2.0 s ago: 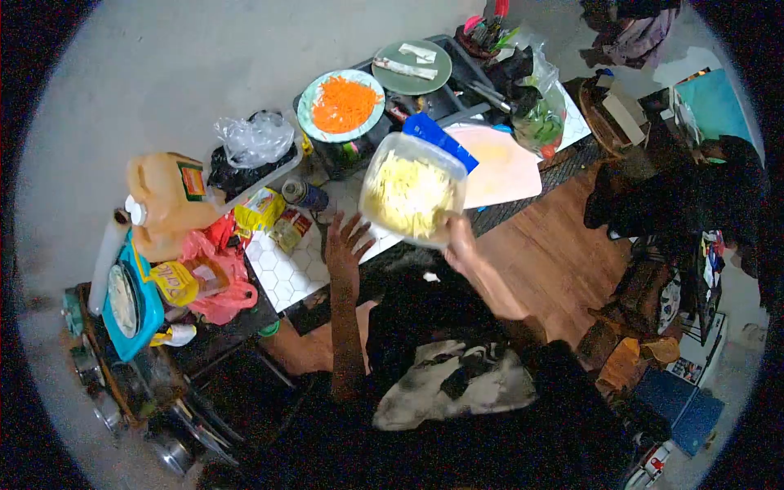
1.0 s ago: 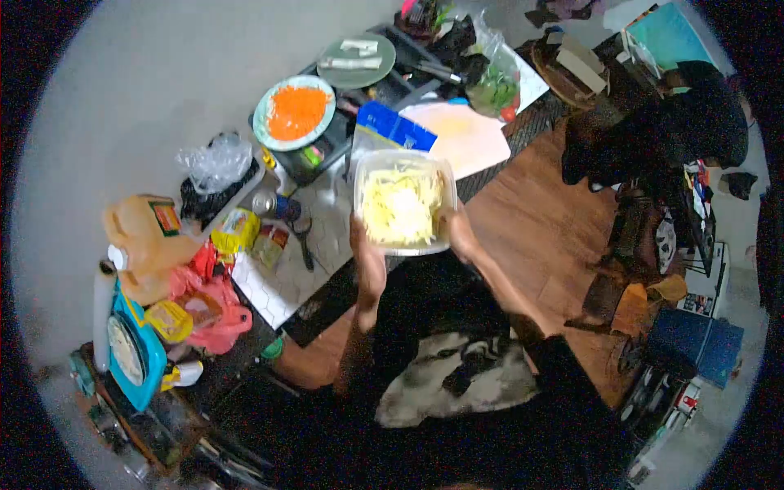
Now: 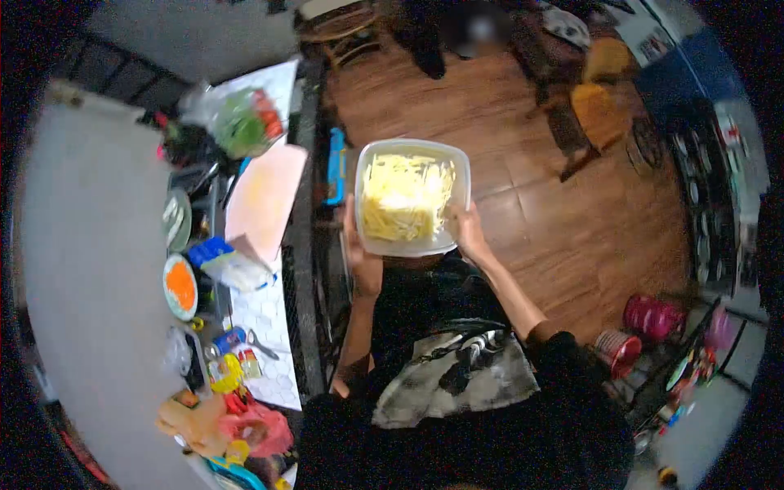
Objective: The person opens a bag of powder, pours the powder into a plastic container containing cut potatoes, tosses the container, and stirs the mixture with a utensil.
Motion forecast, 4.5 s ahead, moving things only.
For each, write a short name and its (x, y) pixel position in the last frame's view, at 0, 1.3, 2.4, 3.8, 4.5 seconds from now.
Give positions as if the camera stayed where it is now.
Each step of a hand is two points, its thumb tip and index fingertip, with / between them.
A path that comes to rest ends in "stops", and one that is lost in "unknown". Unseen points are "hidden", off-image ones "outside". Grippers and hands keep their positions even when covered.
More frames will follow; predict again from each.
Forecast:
clear plastic container of cut potatoes: (412, 197) (694, 194) (720, 242) (732, 217) (742, 218)
left hand: (350, 231)/(358, 202) (692, 171)/(676, 158) (724, 218)/(717, 208) (744, 193)/(738, 189) (746, 207)/(741, 201)
right hand: (448, 210)/(445, 196) (691, 209)/(685, 204) (718, 249)/(714, 241) (732, 223)/(728, 219) (740, 226)/(736, 226)

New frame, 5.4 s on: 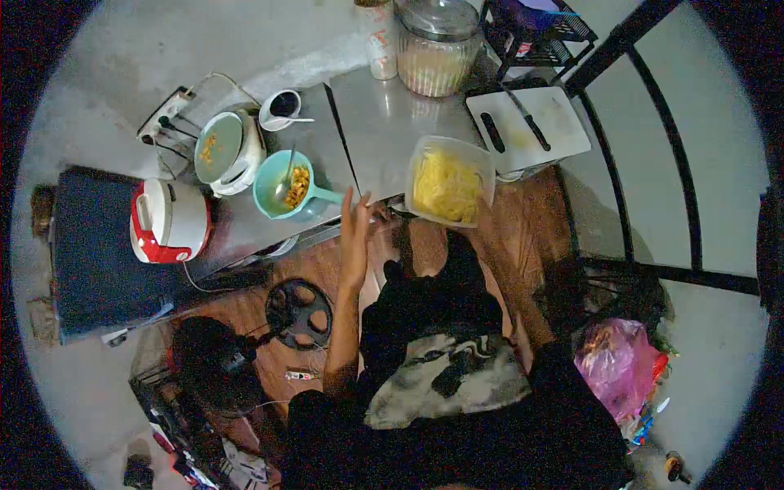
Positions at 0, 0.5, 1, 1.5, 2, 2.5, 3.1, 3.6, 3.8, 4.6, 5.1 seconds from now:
clear plastic container of cut potatoes: (450, 183) (441, 113) (437, 120) (448, 118) (454, 114) (458, 119) (464, 114) (463, 115) (472, 109) (459, 101) (453, 110)
black-handled kitchen knife: (527, 119) (527, 119) (527, 119) (489, 102) (493, 103) (504, 111) (502, 111) (515, 105) (503, 99) (501, 104) (499, 93)
left hand: (364, 209)/(354, 190) (417, 125)/(408, 125) (401, 128)/(401, 124) (422, 127)/(416, 124) (426, 125)/(417, 120) (418, 123)/(423, 119) (431, 119)/(430, 117) (429, 121)/(429, 119) (440, 113)/(438, 110) (430, 113)/(424, 108) (407, 113)/(418, 109)
right hand: (452, 285)/(458, 254) (470, 119)/(458, 122) (522, 140)/(528, 130) (510, 124)/(503, 113) (516, 127)/(509, 116) (521, 123)/(509, 116) (523, 124)/(513, 117) (531, 119)/(518, 109) (524, 116)/(513, 105) (518, 118)/(511, 108) (513, 110)/(500, 101)

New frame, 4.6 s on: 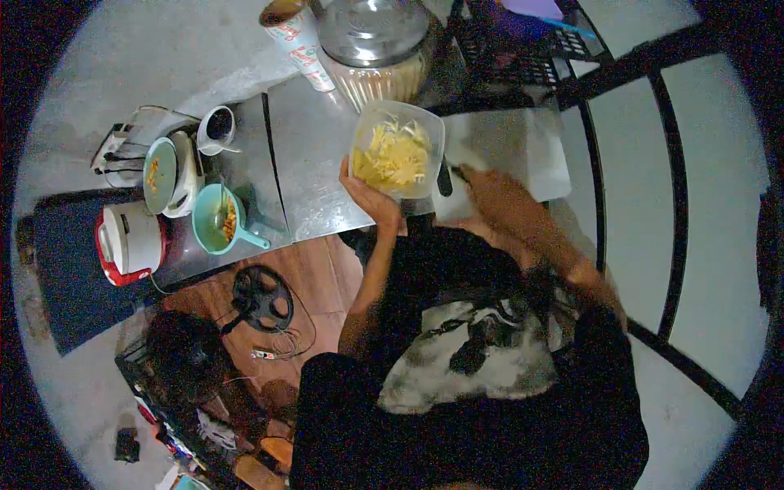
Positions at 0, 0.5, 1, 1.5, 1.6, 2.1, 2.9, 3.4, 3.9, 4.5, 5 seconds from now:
clear plastic container of cut potatoes: (397, 149) (390, 158) (379, 175) (386, 172) (387, 169) (396, 165) (406, 166) stops
black-handled kitchen knife: (450, 167) (437, 169) (413, 183) (423, 179) (416, 204) (447, 157) (424, 168) (459, 148) (445, 163) (457, 157) (448, 162)
left hand: (349, 176)/(350, 158) (326, 168)/(347, 152) (321, 145)/(349, 149) (327, 139)/(353, 144) (329, 139)/(355, 143) (339, 140)/(364, 142) (349, 135)/(375, 140) (350, 139)/(370, 144) (353, 138)/(371, 138) (352, 135)/(374, 138) (344, 142)/(366, 140)
right hand: (470, 189)/(466, 167) (454, 196)/(439, 175) (445, 208)/(435, 193) (452, 205)/(439, 184) (451, 217)/(435, 198) (468, 190)/(452, 167) (463, 195)/(446, 168) (495, 185)/(477, 153) (477, 188)/(462, 164) (491, 180)/(475, 155) (476, 191)/(459, 166)

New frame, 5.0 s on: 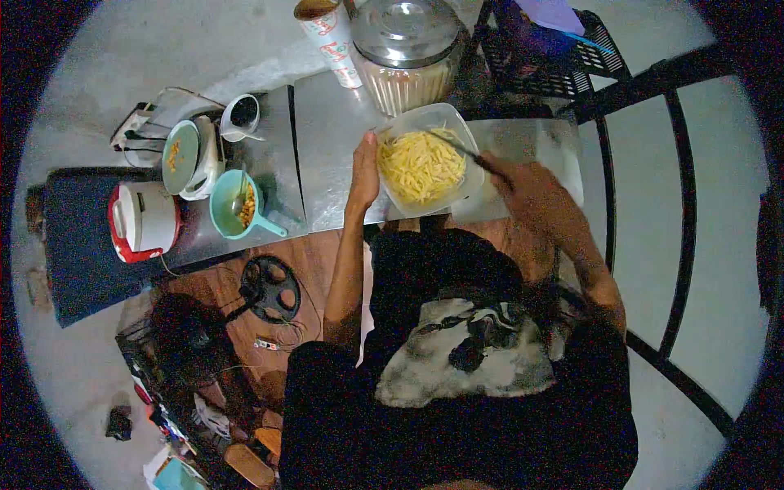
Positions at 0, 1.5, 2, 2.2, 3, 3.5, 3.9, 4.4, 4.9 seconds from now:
clear plastic container of cut potatoes: (428, 159) (417, 133) (418, 135) (417, 134) (424, 137) (421, 134) (418, 133) (406, 125) (395, 131)
black-handled kitchen knife: (470, 154) (446, 172) (464, 156) (445, 175) (459, 127) (453, 164) (443, 165) (441, 152) (440, 149)
left hand: (371, 132)/(391, 133) (363, 154)/(367, 138) (357, 156)/(366, 138) (357, 154)/(366, 136) (358, 140)/(375, 127) (354, 137)/(374, 125) (359, 146)/(369, 133) (377, 162)/(366, 151) (371, 170)/(357, 159)
right hand: (497, 182)/(481, 159) (485, 191)/(471, 168) (495, 181)/(476, 158) (492, 193)/(470, 169) (497, 155)/(477, 131) (499, 176)/(470, 150) (490, 180)/(466, 155) (484, 182)/(467, 154) (474, 178)/(459, 146)

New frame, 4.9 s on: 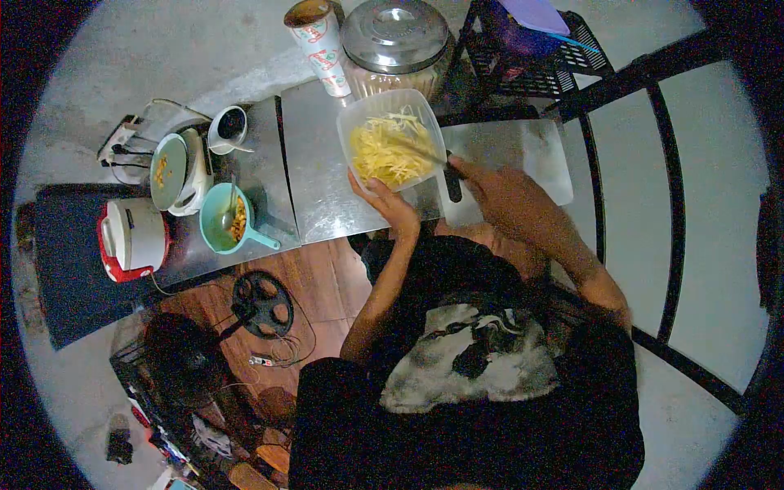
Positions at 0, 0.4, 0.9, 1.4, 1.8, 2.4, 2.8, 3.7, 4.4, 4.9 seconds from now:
clear plastic container of cut potatoes: (391, 141) (390, 140) (372, 151) (394, 155) (407, 181) (324, 195) (299, 185) (286, 198) (274, 191) (292, 201)
black-handled kitchen knife: (437, 159) (433, 158) (498, 174) (490, 169) stops
left hand: (369, 182)/(353, 171) (368, 182)/(352, 171) (348, 186)/(347, 173) (363, 193)/(361, 180) (316, 209)/(313, 198) (266, 195)/(290, 185) (250, 200)/(266, 182) (259, 215)/(244, 189) (224, 197)/(244, 189) (254, 206)/(266, 196)
right hand: (474, 188)/(458, 157) (466, 184)/(454, 157) (508, 188)/(512, 176) (447, 168)/(447, 154) (439, 185)/(433, 175) (354, 171)/(344, 174) (338, 139)/(323, 140) (335, 172)/(317, 177) (314, 162)/(317, 155) (324, 161)/(313, 164)

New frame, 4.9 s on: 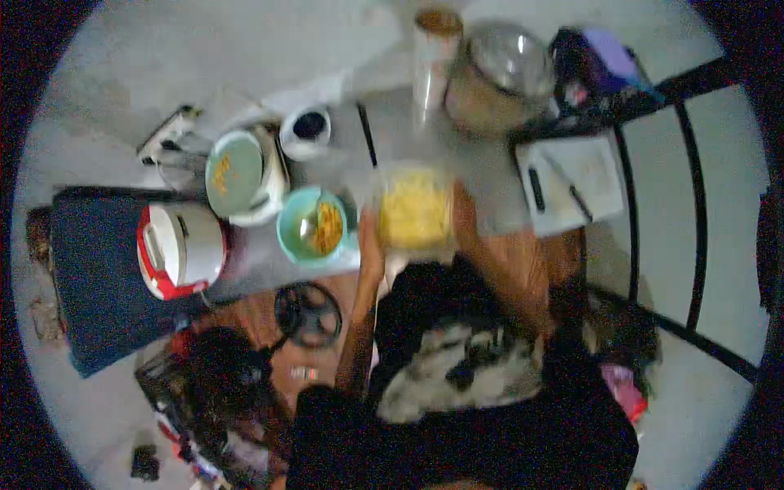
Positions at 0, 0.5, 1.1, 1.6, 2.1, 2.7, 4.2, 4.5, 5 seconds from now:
clear plastic container of cut potatoes: (414, 209) (422, 210) (409, 228) (412, 259) (413, 234) (421, 222) (448, 198) (462, 190) (437, 264)
left hand: (368, 214)/(373, 203) (369, 199)/(377, 188) (371, 243)/(373, 228) (378, 285)/(383, 272) (372, 254)/(376, 240) (359, 218)/(371, 210) (395, 285)/(383, 255) (421, 284)/(399, 253) (401, 312)/(386, 289)
right hand: (458, 173)/(436, 174) (469, 174)/(453, 171) (457, 169)/(453, 171) (417, 162)/(417, 156) (423, 209)/(425, 205) (459, 197)/(452, 193) (477, 209)/(452, 205) (491, 215)/(465, 210) (461, 218)/(435, 204)

